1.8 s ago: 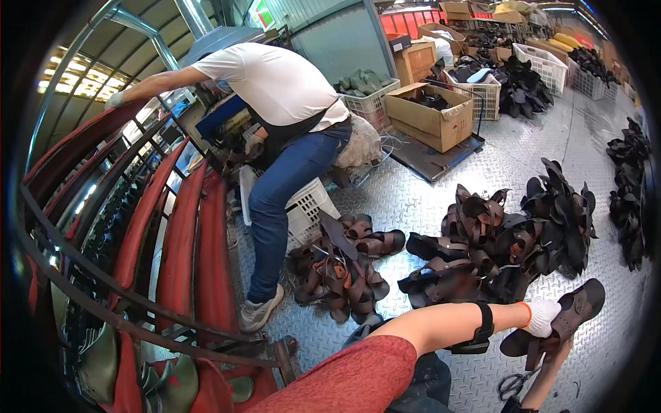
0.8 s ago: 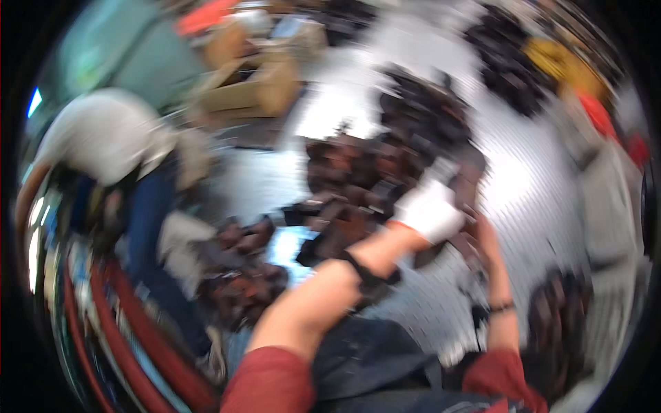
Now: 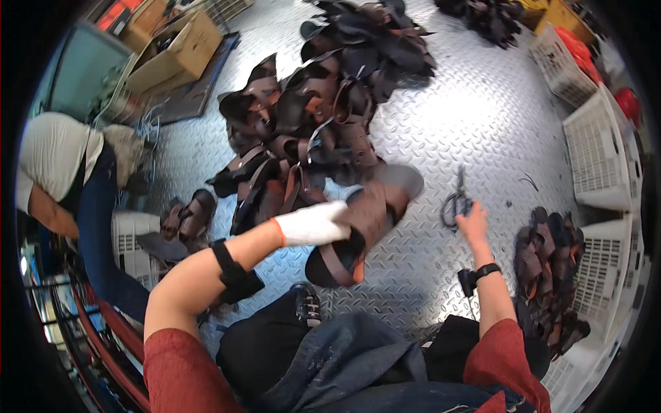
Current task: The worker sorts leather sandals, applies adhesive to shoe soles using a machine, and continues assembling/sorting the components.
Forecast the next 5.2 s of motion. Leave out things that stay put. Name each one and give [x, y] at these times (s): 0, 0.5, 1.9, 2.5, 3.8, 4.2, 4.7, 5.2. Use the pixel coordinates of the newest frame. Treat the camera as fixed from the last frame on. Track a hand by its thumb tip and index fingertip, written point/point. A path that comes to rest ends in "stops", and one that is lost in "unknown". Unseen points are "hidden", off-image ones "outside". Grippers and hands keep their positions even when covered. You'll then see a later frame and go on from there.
brown leather sandal: [364, 225] [354, 280] [343, 234] [343, 234] [357, 235] [357, 239] [353, 221] [340, 227]
black scissors: [458, 201] [474, 174] stops
brown leather sandal: hidden [316, 215] [396, 200] stops
brown leather sandal: [356, 150] [356, 150] [356, 150] [393, 156] [395, 239] [397, 232] [382, 221] [366, 219]
left hand: [349, 233]/[343, 220] [347, 292]/[346, 276] [280, 198]/[257, 170] [280, 201]/[276, 173] [342, 229]/[338, 202] [346, 258]/[339, 215] [346, 253]/[337, 212] [273, 189]/[245, 169]
right hand: [462, 217]/[477, 203] [332, 212]/[333, 188] [370, 176]/[383, 151] [410, 159]/[408, 141] [398, 242]/[422, 212] [399, 243]/[420, 216] [384, 235]/[412, 209] [361, 238]/[384, 198]

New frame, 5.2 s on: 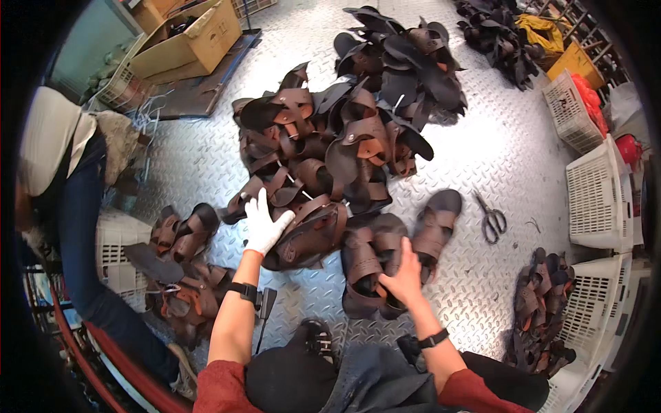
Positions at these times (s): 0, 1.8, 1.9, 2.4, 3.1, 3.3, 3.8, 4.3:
brown leather sandal: [435, 229] [399, 204] [398, 197] hidden hidden hidden hidden hidden
tied bundle of brown sandals: [307, 232] [307, 232] [307, 232] [302, 81] [318, 57] [320, 69] stops
tied bundle of dark-soled sandals: [403, 64] hidden hidden hidden [438, 72] [436, 49] [366, 196] [354, 241]
left hand: [291, 215]/[259, 187] [375, 219]/[396, 206] [367, 222]/[386, 212] [344, 81]/[342, 79] [323, 83]/[311, 75] [301, 141]/[292, 121] [249, 330]/[238, 308] unknown

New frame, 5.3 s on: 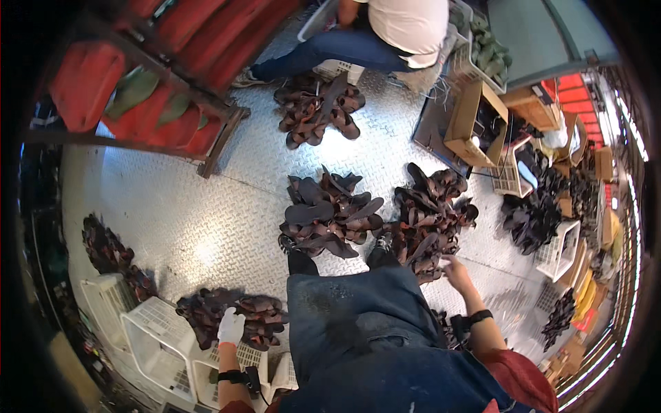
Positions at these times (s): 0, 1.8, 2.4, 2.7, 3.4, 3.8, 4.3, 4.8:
left hand: [241, 318]/[232, 310] [202, 356]/[186, 347] [136, 278]/[134, 273] [123, 249]/[124, 247] [94, 192]/[98, 190] [96, 206]/[100, 199] [99, 223]/[102, 216] [90, 243]/[92, 245]
right hand: [442, 267]/[440, 259] [306, 161]/[318, 139] [285, 129]/[303, 115] [282, 124]/[300, 112] [266, 239]/[292, 244] [270, 239]/[295, 244] [274, 256]/[296, 259] [212, 257]/[228, 249]

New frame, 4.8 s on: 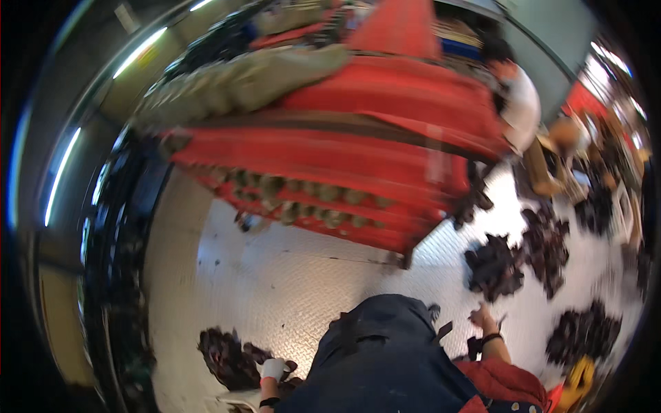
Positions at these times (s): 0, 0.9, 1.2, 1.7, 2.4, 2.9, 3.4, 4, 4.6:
left hand: [283, 359]/[285, 362] [152, 270]/[150, 270] [135, 220]/[134, 220] [150, 169]/[149, 169] [203, 73]/[203, 71] [226, 57]/[226, 57] [267, 20]/[267, 22] [292, 22]/[291, 23] outside
right hand: [471, 313]/[476, 303] [123, 196]/[121, 196] [127, 126]/[126, 126] [144, 67]/[140, 65] [185, 18]/[181, 19] outside outside outside outside

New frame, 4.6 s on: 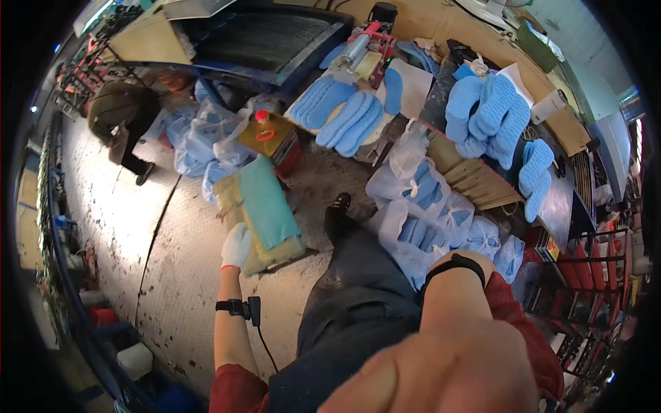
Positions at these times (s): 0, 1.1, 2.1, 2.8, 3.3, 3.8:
blue foam insole: hidden [398, 104] [348, 90] [241, 45] [214, 55] [209, 47]
blue foam insole: hidden hidden hidden [352, 129] [395, 90] [355, 57]
left hand: [249, 231]/[244, 224] [272, 175]/[277, 175] [329, 66]/[337, 65] [218, 37]/[233, 33] [226, 39]/[225, 32] [334, 45]/[347, 43]
right hand: [412, 328]/[339, 335] [397, 110]/[402, 104] [341, 132]/[350, 122] [353, 115]/[360, 120] [402, 107]/[398, 87] [376, 115]/[383, 113]

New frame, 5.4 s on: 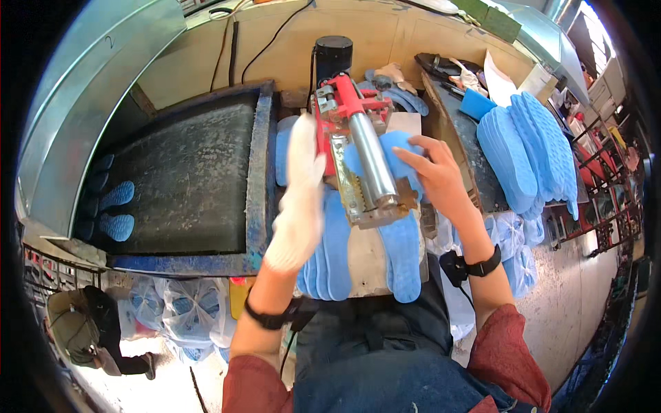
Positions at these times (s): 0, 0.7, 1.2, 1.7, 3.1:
blue foam insole: [387, 155] [283, 265] [128, 171] [124, 155] [124, 155]
blue foam insole: hidden hidden [347, 243] [437, 180] [135, 146]
left hand: [312, 161]/[306, 122] [292, 237]/[327, 233] [115, 175]/[122, 169] [155, 200]/[181, 184] [120, 165]/[124, 152]
right hand: [424, 170]/[410, 147] [360, 244]/[361, 230] [355, 252]/[364, 231] [444, 201]/[440, 179] [399, 250]/[403, 239]

